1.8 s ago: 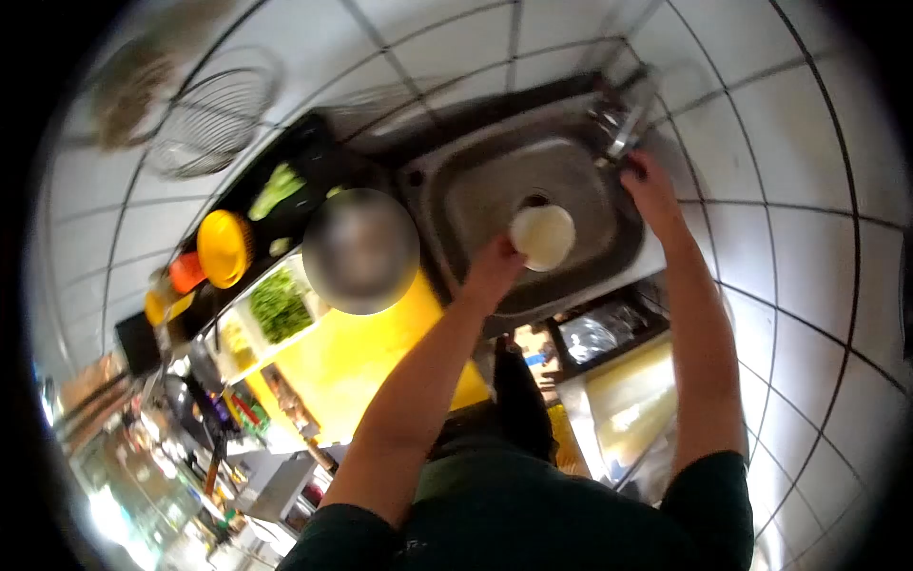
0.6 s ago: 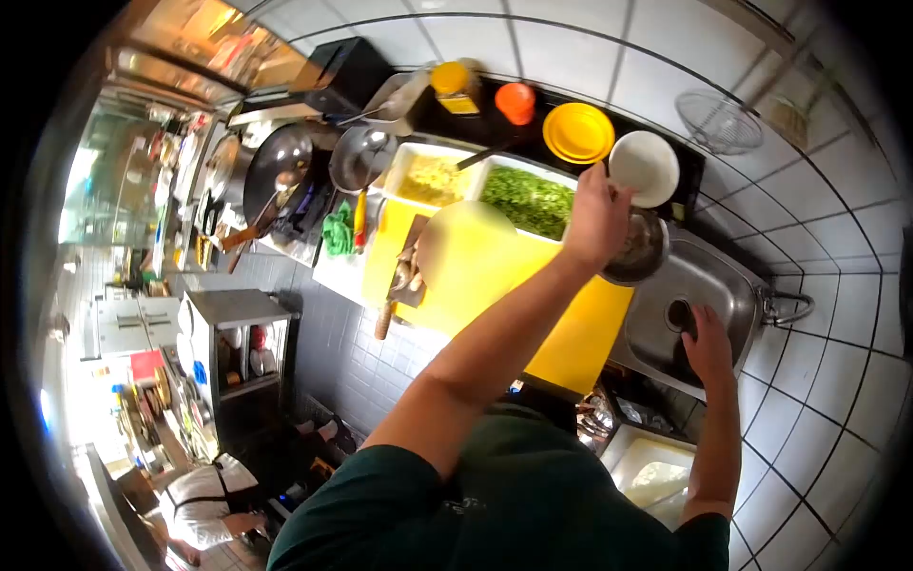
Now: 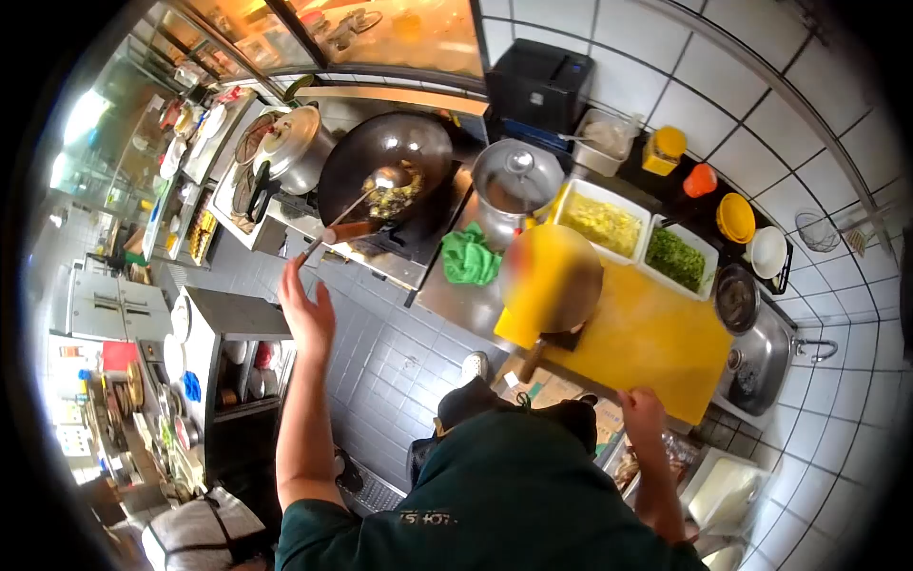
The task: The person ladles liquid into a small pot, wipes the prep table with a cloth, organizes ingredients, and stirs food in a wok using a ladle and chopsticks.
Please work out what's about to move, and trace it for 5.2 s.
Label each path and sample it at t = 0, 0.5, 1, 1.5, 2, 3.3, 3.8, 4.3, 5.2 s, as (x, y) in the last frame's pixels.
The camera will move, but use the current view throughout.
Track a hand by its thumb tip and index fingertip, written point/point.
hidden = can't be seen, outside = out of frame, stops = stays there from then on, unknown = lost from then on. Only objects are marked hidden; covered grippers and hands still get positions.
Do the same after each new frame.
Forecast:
long metal wok ladle: (349, 210) (354, 219) (345, 215) (318, 214) (324, 228) (350, 233) hidden hidden (326, 226)
cleaver: (552, 337) (565, 311) (575, 317) (585, 340) (527, 291) (632, 450) hidden hidden hidden
sliced food pieces: (574, 310) (574, 310) (574, 310) (586, 332) (519, 281) hidden hidden hidden hidden
left hand: (319, 285)/(294, 259) (320, 277)/(319, 259) (306, 264)/(314, 238) (297, 285)/(302, 270) (298, 291)/(305, 282) (313, 292)/(317, 278) unknown
right hand: (620, 394)/(629, 396) (517, 360)/(543, 357) (537, 366)/(560, 365) (556, 395)/(571, 395) (532, 368)/(551, 354) (568, 494)/(574, 496) unknown

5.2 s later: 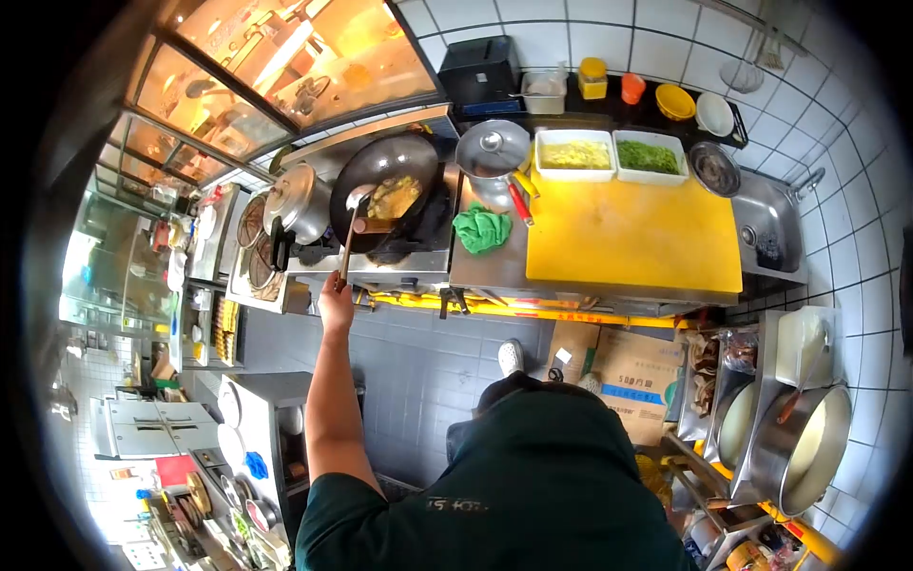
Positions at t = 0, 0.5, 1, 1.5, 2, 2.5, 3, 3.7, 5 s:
long metal wok ladle: (349, 238) (373, 225) (363, 220) (345, 234) (340, 247) (339, 280) (360, 263) (357, 243) (357, 243)
small pot with red handle: (494, 150) (494, 150) (494, 150) (494, 150) (494, 150) (491, 154) (507, 194) (653, 312) (743, 445)
yellow-handled ladle: (509, 163) (509, 163) (509, 163) (509, 163) (509, 163) (509, 163) (533, 217) (646, 357) (719, 470)
ladle with orange wooden handle: (799, 385) (799, 385) (799, 385) (799, 385) (799, 385) hidden hidden hidden (821, 359)
left hand: (346, 286)/(338, 272) (342, 267)/(346, 255) (337, 259)/(339, 248) (339, 278)/(337, 269) (337, 304)/(330, 293) (334, 343)/(325, 331) (334, 312)/(330, 299) (340, 301)/(334, 296) (812, 385)/(812, 380)
right hand: (688, 479)/(679, 480) (645, 437)/(640, 442) (637, 398)/(639, 401) (600, 294)/(602, 298) (519, 213)/(518, 215) (498, 204)/(507, 211) (522, 268)/(529, 276) (605, 395)/(603, 402) (688, 499)/(703, 494)

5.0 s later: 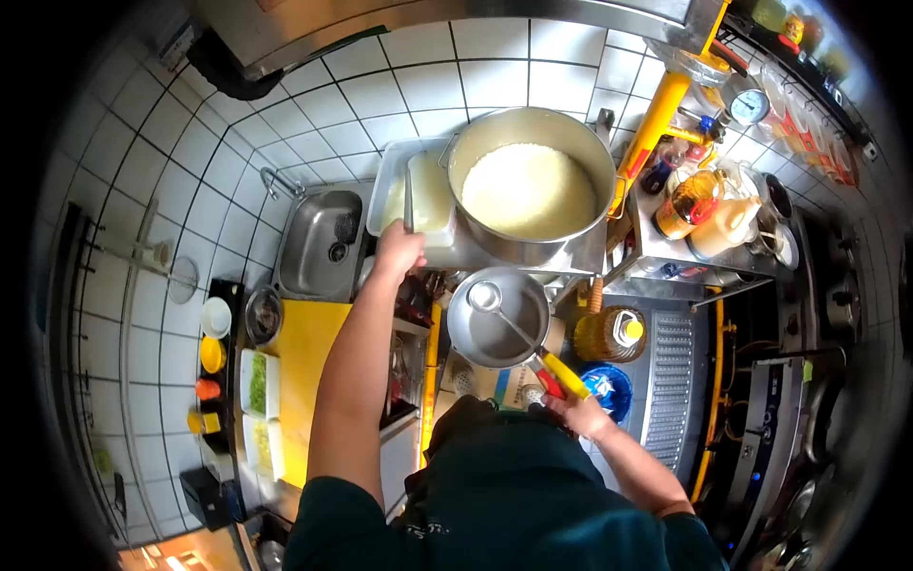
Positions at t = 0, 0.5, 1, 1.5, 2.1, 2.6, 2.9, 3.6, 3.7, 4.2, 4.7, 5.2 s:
small pot with red handle: (498, 317) (448, 289) (447, 279) (451, 280) (419, 291) (422, 293) (433, 278) (435, 280) (435, 280) (439, 279) (439, 277) (447, 280)
yellow-handled ladle: (528, 341) (472, 313) (474, 304) (479, 304) (465, 315) (470, 315) (462, 302) (461, 303) (462, 303) (466, 301) (471, 303) (474, 305)
ladle with orange wooden handle: (408, 207) (378, 227) (377, 242) (364, 279) (343, 374) (326, 374) (324, 288) (384, 229) (381, 229) (354, 242) (354, 303) (356, 276)
left hand: (421, 237)/(420, 232) (365, 253)/(370, 250) (353, 282)/(362, 274) (326, 350)/(349, 326) (354, 436)/(356, 397) (329, 439)/(334, 399) (323, 380)/(323, 337) (389, 277)/(388, 252) (387, 271)/(390, 252) (338, 286)/(348, 269) (321, 383)/(337, 348) (320, 345)/(342, 317)
right hand: (544, 400)/(546, 372) (482, 377)/(491, 348) (481, 360)/(485, 352) (488, 360)/(491, 354) (485, 356)/(487, 352) (489, 354)/(494, 348) (477, 356)/(484, 360) (471, 359)/(478, 366) (472, 359)/(479, 366) (478, 356)/(484, 362) (476, 355)/(483, 358) (482, 362)/(487, 362)

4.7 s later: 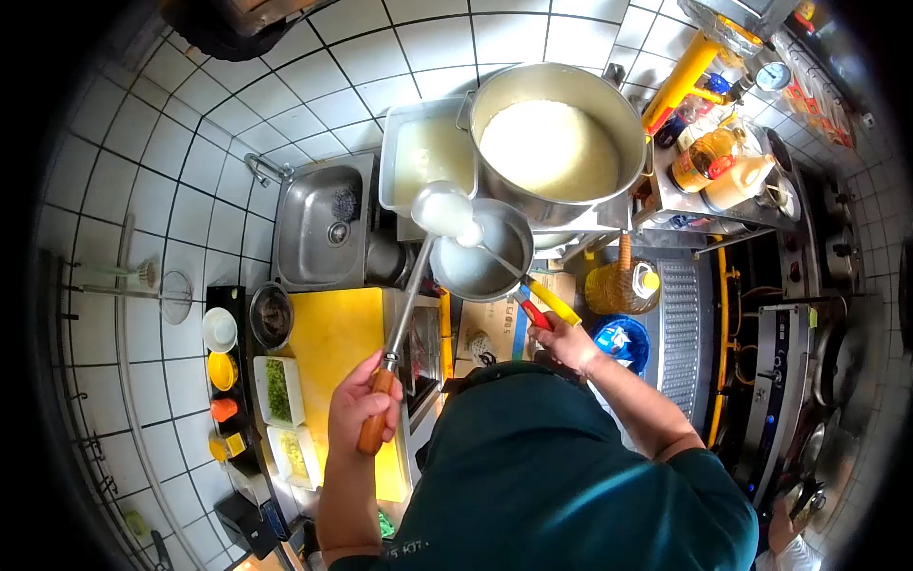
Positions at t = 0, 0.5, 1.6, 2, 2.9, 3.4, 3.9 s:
small pot with red handle: (481, 250) (491, 252) (628, 202) (636, 174) (670, 147) (682, 141) (682, 134)
yellow-handled ladle: (519, 274) (526, 276) (704, 243) (661, 174) (448, 146) (556, 124) (569, 80)
ladle with orange wooden handle: (412, 297) (409, 264) (470, 191) stops
left hand: (382, 397)/(387, 348) (372, 351)/(387, 312) (669, 299)/(691, 273) (618, 199)/(619, 188) (446, 187)/(447, 167) (543, 147)/(543, 141) (523, 95)/(524, 90)
right hand: (530, 329)/(534, 331) (539, 336)/(540, 334) (645, 326)/(637, 326) (656, 284)/(652, 294) (695, 246)/(693, 256) (707, 242)/(707, 251) (707, 231)/(704, 239)

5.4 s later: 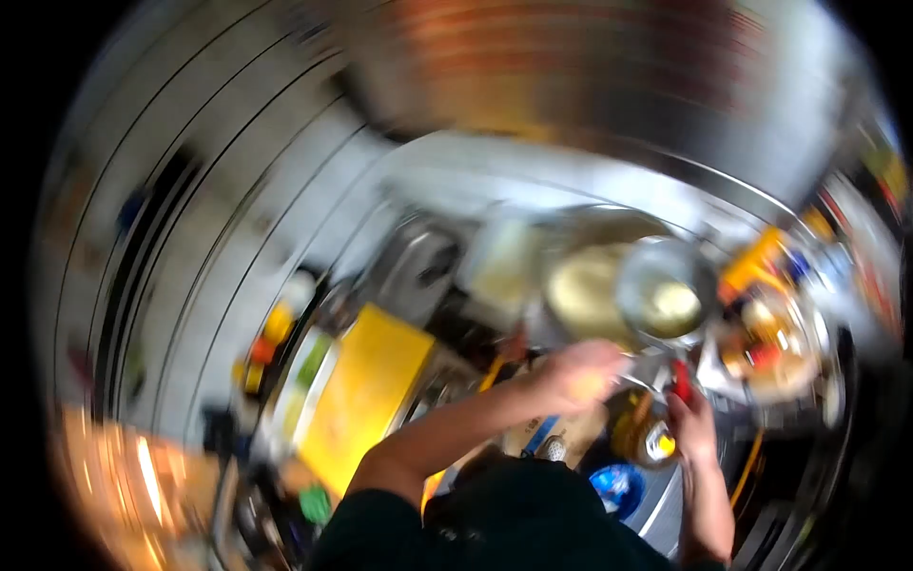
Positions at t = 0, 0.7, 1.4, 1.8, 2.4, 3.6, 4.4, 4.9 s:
small pot with red handle: (666, 291) (347, 361) stops
yellow-handled ladle: (628, 350) (353, 399) (338, 403) stops
white paper order ticket: hidden (197, 434) (197, 434) (196, 434) (178, 393) (174, 384) (174, 384) hidden
white paper order ticket: hidden (201, 421) (201, 421) (201, 421) hidden (196, 412) (298, 475) (329, 553)
left hand: (607, 377)/(615, 365) (287, 451)/(276, 439) (203, 442)/(205, 440) (193, 436)/(197, 435) (174, 405)/(180, 409) (196, 416)/(196, 420) (272, 532)/(258, 529) outside
right hand: (670, 395)/(668, 391) (387, 428)/(391, 428) (378, 413)/(382, 412) (338, 395)/(338, 387) (298, 376)/(296, 368) (304, 362)/(300, 354) (293, 472)/(290, 471) (325, 554)/(323, 551)

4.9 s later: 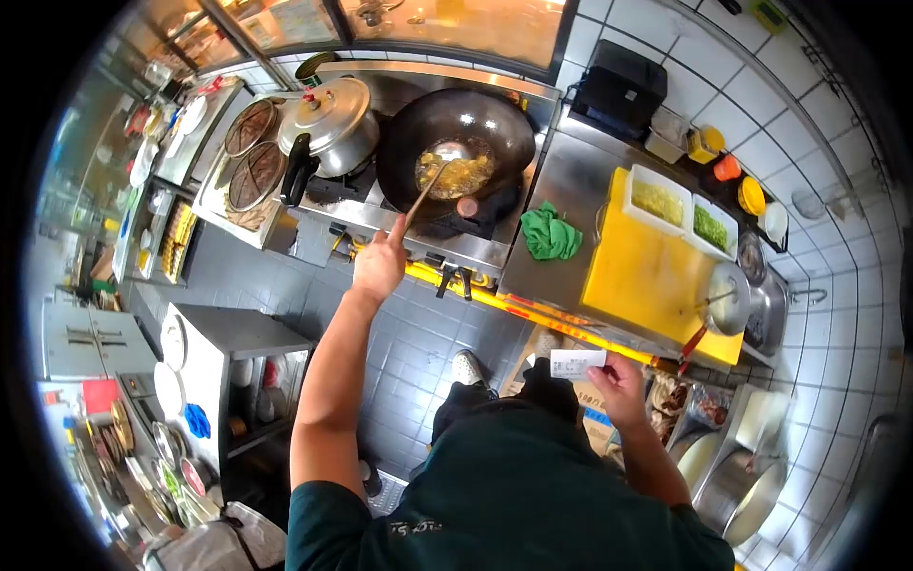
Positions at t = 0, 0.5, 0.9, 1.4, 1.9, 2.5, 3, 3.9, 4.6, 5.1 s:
long metal wok ladle: (425, 193) (427, 206) (416, 191) (401, 214) hidden hidden hidden hidden hidden hidden
white paper order ticket: (578, 364) (575, 369) (535, 365) (386, 345) (219, 317) (150, 274) (132, 284) (94, 315) (81, 422) (107, 499)
left hand: (396, 251)/(399, 218) (387, 258)/(393, 234) (388, 250)/(391, 224) (342, 272)/(334, 251) (210, 390)/(205, 387) (192, 409)/(191, 410) (186, 427)/(184, 434) (126, 331)/(124, 342) (119, 407)/(119, 413) (127, 420)/(129, 427)
right hand: (590, 372)/(591, 364) (585, 382)/(585, 376) (546, 372)/(547, 366) (388, 345)/(391, 338) (215, 314)/(217, 310) (147, 270)/(148, 270) (128, 279)/(129, 281) (92, 311)/(92, 312) (79, 418)/(80, 420) (105, 496)/(106, 498)

